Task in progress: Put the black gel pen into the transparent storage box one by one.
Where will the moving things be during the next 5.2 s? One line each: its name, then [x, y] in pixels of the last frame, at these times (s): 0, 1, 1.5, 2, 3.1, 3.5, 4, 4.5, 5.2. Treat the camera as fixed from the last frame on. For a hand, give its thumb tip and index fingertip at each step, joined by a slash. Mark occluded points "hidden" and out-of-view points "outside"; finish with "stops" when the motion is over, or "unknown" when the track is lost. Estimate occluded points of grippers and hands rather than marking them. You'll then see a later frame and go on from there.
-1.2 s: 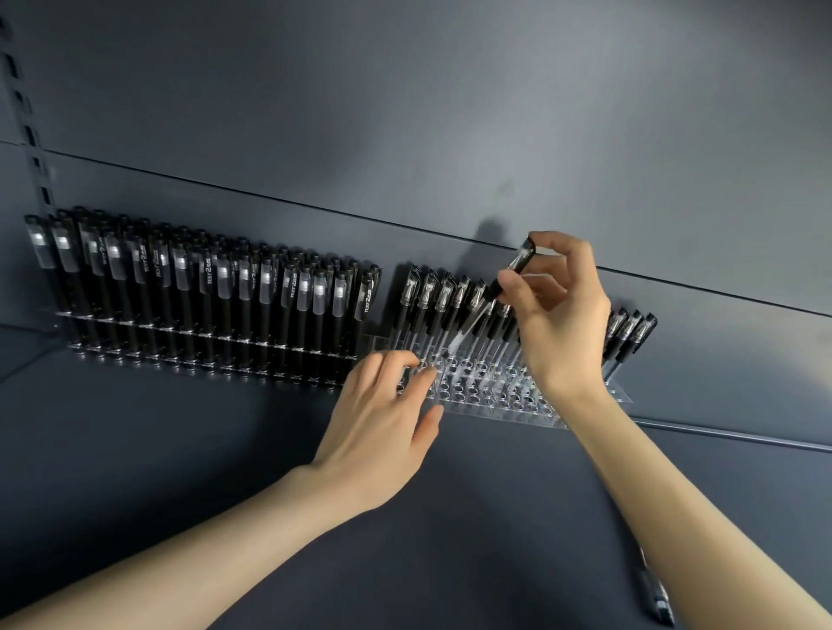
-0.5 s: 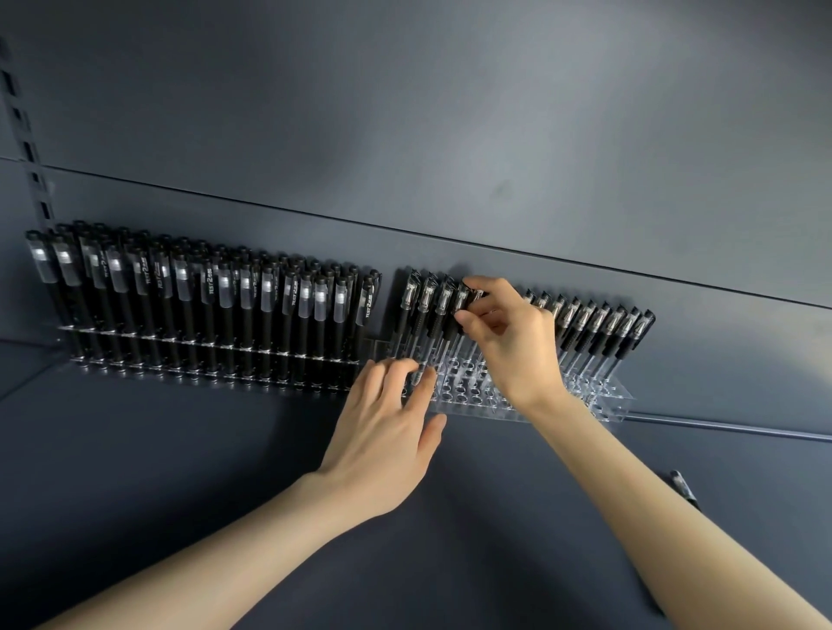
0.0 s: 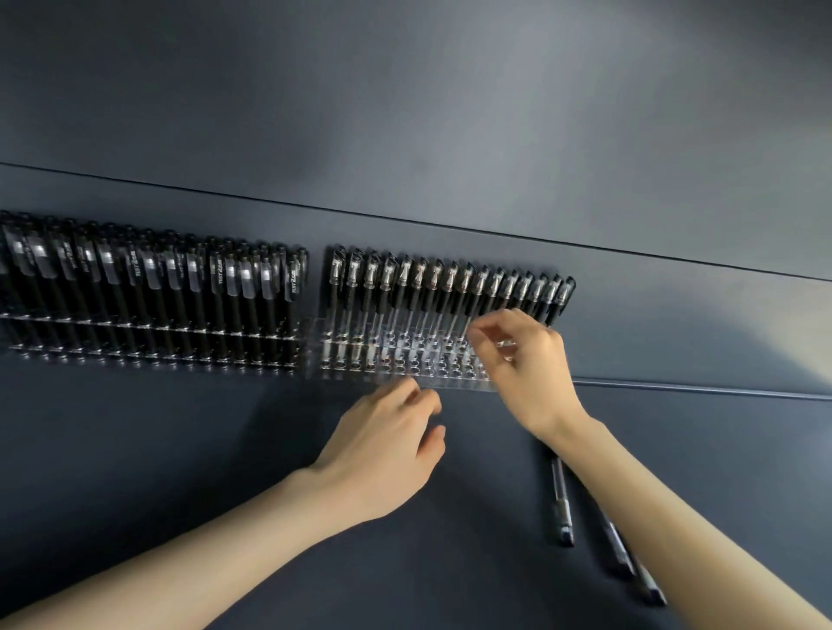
black gel pen: [608, 530] [621, 476] [639, 435] [456, 332] [394, 307] hidden hidden hidden hidden
black gel pen: [559, 491] [602, 493] [599, 441] [416, 339] [346, 307] [378, 326] [418, 288] [415, 287] [413, 311]
left hand: [449, 412]/[443, 394] [600, 468]/[564, 482] [592, 450]/[583, 447] [419, 351]/[413, 373] [353, 318]/[349, 352] [384, 347]/[389, 345] [388, 367]/[379, 343] [388, 380]/[375, 352] [389, 384]/[373, 363]
right hand: [474, 328]/[467, 331] [623, 479]/[594, 447] [607, 390]/[613, 379] [457, 299]/[460, 275] [409, 286]/[407, 260] [409, 300]/[405, 283] [439, 259]/[456, 232] [429, 261]/[438, 235] [428, 290]/[423, 261]

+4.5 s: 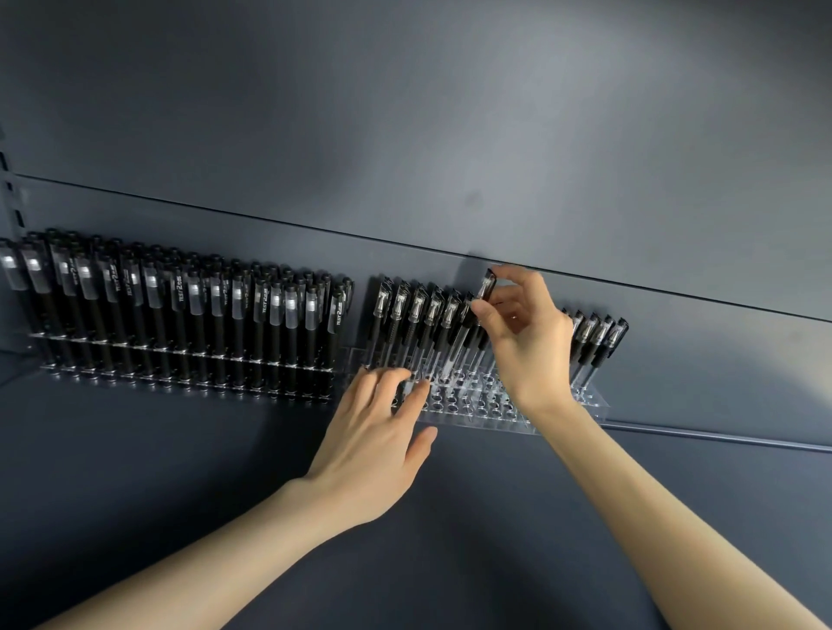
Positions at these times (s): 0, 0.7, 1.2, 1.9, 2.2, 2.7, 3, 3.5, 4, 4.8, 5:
black gel pen: [465, 327] [460, 351] hidden hidden hidden hidden hidden hidden hidden hidden hidden
black gel pen: [709, 596] [709, 596] [709, 596] [698, 570] [693, 575] [623, 445] [516, 377] [495, 322] [479, 353] hidden hidden
black gel pen: [660, 581] [660, 581] [660, 581] [666, 565] [649, 559] [563, 435] [457, 368] [427, 352] [429, 351] [471, 402] [500, 367]
left hand: [429, 422]/[412, 389] [430, 426]/[409, 400] [587, 506]/[562, 470] [705, 579]/[681, 570] [695, 554]/[668, 573] [576, 455]/[589, 473] [463, 379]/[459, 402] [418, 358]/[432, 375] [419, 361]/[432, 378] [479, 413]/[473, 402] [481, 409]/[463, 398]
right hand: [477, 299]/[488, 273] [473, 327]/[469, 298] [598, 427]/[590, 429] [673, 524]/[662, 489] [677, 503]/[676, 463] [615, 420]/[627, 419] [530, 341]/[551, 313] [507, 297]/[527, 263] [484, 331]/[487, 301] [484, 355]/[490, 326] [508, 339]/[526, 300]

